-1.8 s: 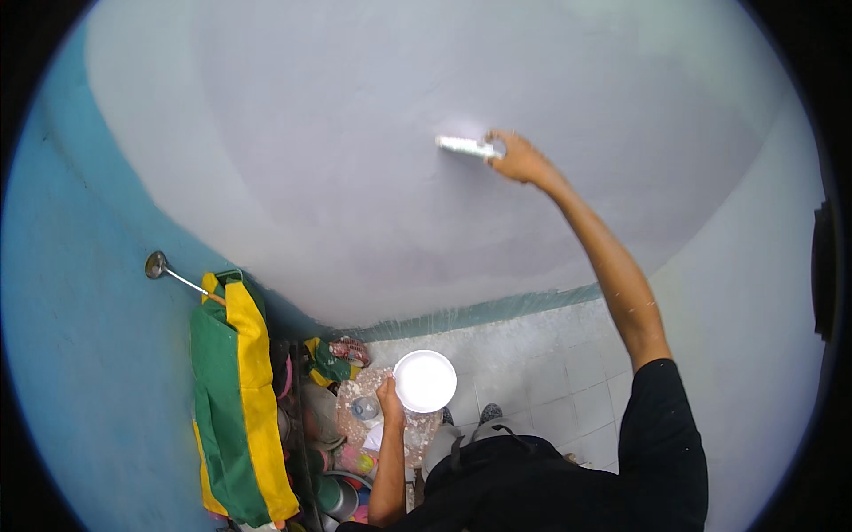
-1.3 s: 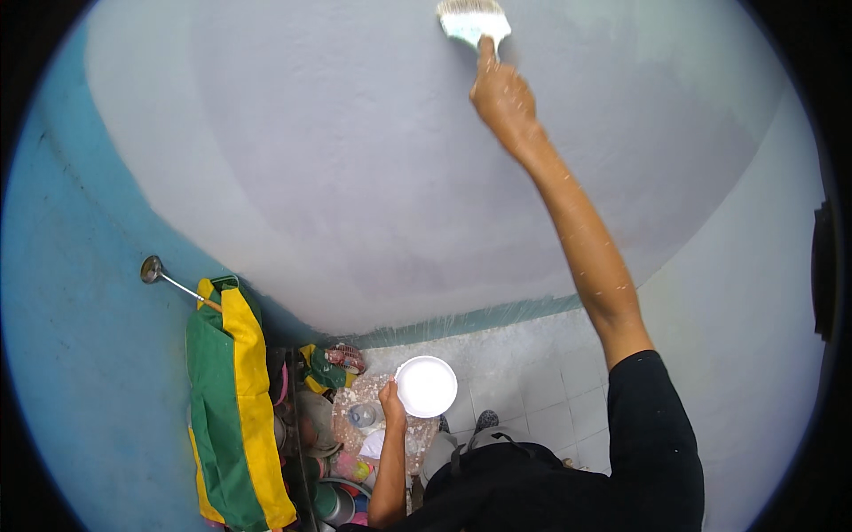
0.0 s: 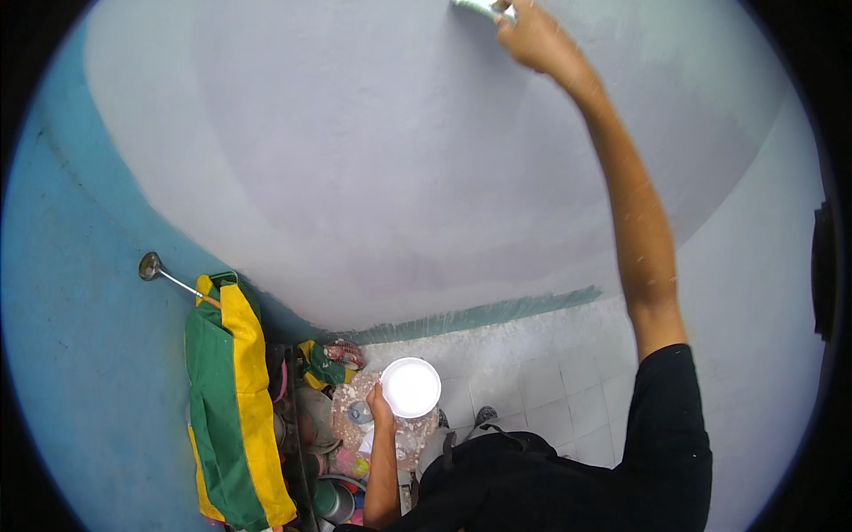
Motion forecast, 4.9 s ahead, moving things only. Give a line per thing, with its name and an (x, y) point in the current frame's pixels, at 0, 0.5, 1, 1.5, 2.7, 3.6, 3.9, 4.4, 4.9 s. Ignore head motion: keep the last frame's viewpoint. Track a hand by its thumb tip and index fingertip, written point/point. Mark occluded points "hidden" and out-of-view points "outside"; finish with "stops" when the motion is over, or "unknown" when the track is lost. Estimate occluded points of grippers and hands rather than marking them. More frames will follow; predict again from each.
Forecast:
wide white paintbrush: (483, 9) (452, 173) (461, 128) hidden (480, 20) (441, 213) (438, 283) (444, 357) (451, 348)
white paint bowl: (410, 387) (398, 401) (392, 395) (409, 396) (417, 397) (404, 387) (395, 347) (423, 344) (444, 338)
left hand: (377, 382)/(390, 378) (365, 398)/(377, 394) (358, 390)/(371, 390) (376, 387)/(390, 392) (384, 386)/(397, 389) (369, 383)/(382, 382) (355, 341)/(372, 345) (382, 334)/(398, 346) (405, 333)/(419, 344)
right hand: (501, 19)/(499, 7) (458, 217)/(458, 186) (485, 131)/(478, 121) outside (511, 28)/(507, 18) (449, 240)/(452, 217) (467, 304)/(461, 277) (480, 374)/(466, 357) (476, 370)/(469, 353)

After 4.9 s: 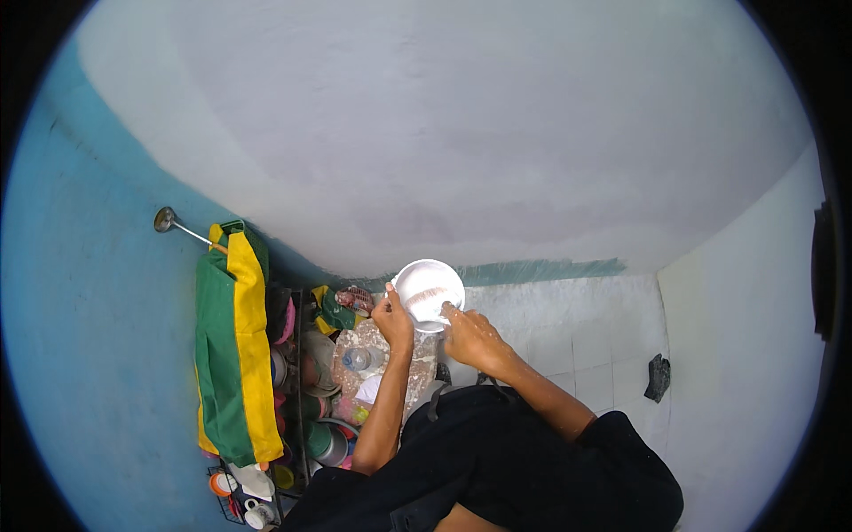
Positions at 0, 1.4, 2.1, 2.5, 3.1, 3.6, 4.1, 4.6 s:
wide white paintbrush: (429, 306) (427, 282) (410, 8) (427, 33) (439, 88) outside (430, 102) (414, 126)
white paint bowl: (429, 294) (412, 298) (403, 300) (403, 309) (407, 315) (423, 317) (410, 342) (410, 341)
left hand: (388, 285)/(403, 298) (371, 294)/(393, 308) (365, 291)/(385, 298) (368, 299)/(385, 306) (372, 304)/(389, 312) (389, 306)/(404, 314) (376, 332)/(392, 347) (376, 330)/(391, 345)
right hand: (451, 332)/(448, 313) (449, 303)/(447, 286) (448, 35)/(456, 18) (437, 86)/(439, 50) (463, 93)/(464, 81) outside (438, 150)/(434, 120) (427, 138)/(432, 122)

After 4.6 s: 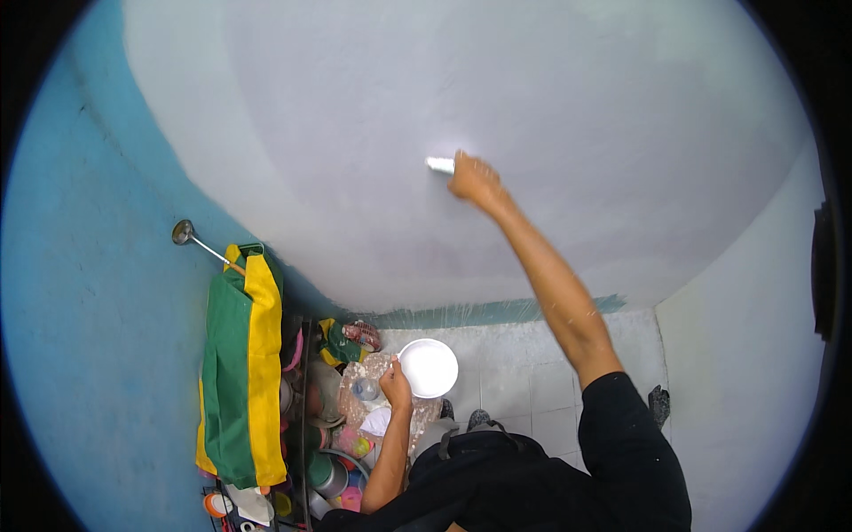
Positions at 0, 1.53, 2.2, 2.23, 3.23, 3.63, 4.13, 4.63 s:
wide white paintbrush: (443, 165) (447, 126) (431, 44) (433, 53) (441, 12) (415, 56) (415, 200) (388, 42)
white paint bowl: (426, 368) (424, 357) (416, 368) (416, 368) (412, 364) (412, 363) (401, 369) (403, 359)
left hand: (393, 357)/(407, 373) (391, 345)/(404, 358) (386, 358)/(399, 371) (386, 359)/(399, 371) (382, 353)/(393, 369) (381, 353)/(393, 366) (369, 360)/(384, 368) (370, 348)/(383, 363)
right hand: (455, 177)/(458, 162) (468, 131)/(470, 124) (445, 78)/(450, 54) (446, 98)/(451, 72) outside/(481, 5) (431, 101)/(430, 69) (423, 227)/(424, 204) (414, 41)/(420, 33)

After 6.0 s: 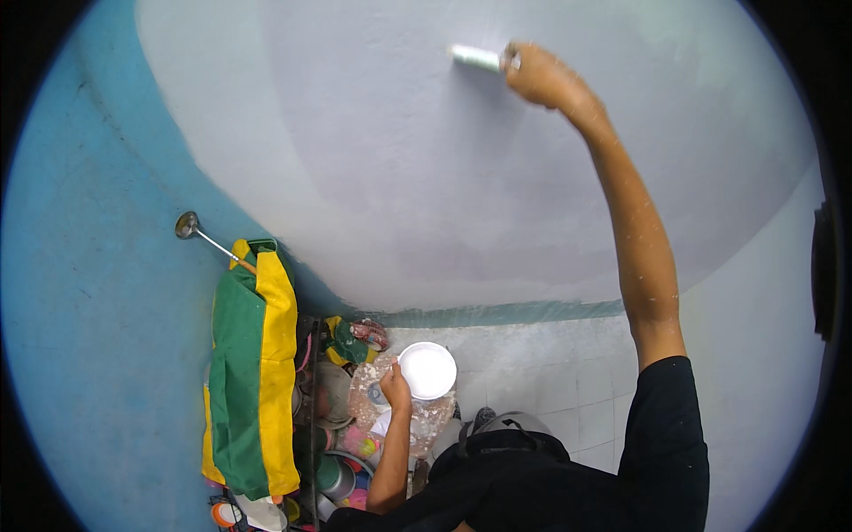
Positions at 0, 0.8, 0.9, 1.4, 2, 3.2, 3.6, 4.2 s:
wide white paintbrush: (482, 59) (449, 178) (446, 198) (489, 19) (483, 180) (468, 358) (460, 360) (459, 356)
white paint bowl: (426, 371) (426, 376) (427, 376) (430, 374) (441, 365) (441, 366) (437, 379) (449, 422)
left hand: (393, 359)/(407, 373) (393, 366)/(406, 381) (393, 367)/(407, 382) (397, 366)/(409, 381) (404, 359)/(420, 369) (402, 364)/(421, 368) (403, 380)/(421, 385) (430, 442)/(437, 433)
right hand: (507, 62)/(511, 61) (457, 219)/(455, 190) (454, 231)/(452, 206) (515, 42)/(518, 39) (491, 217)/(489, 193) (496, 373)/(486, 351) (487, 376)/(482, 352) (476, 363)/(466, 348)

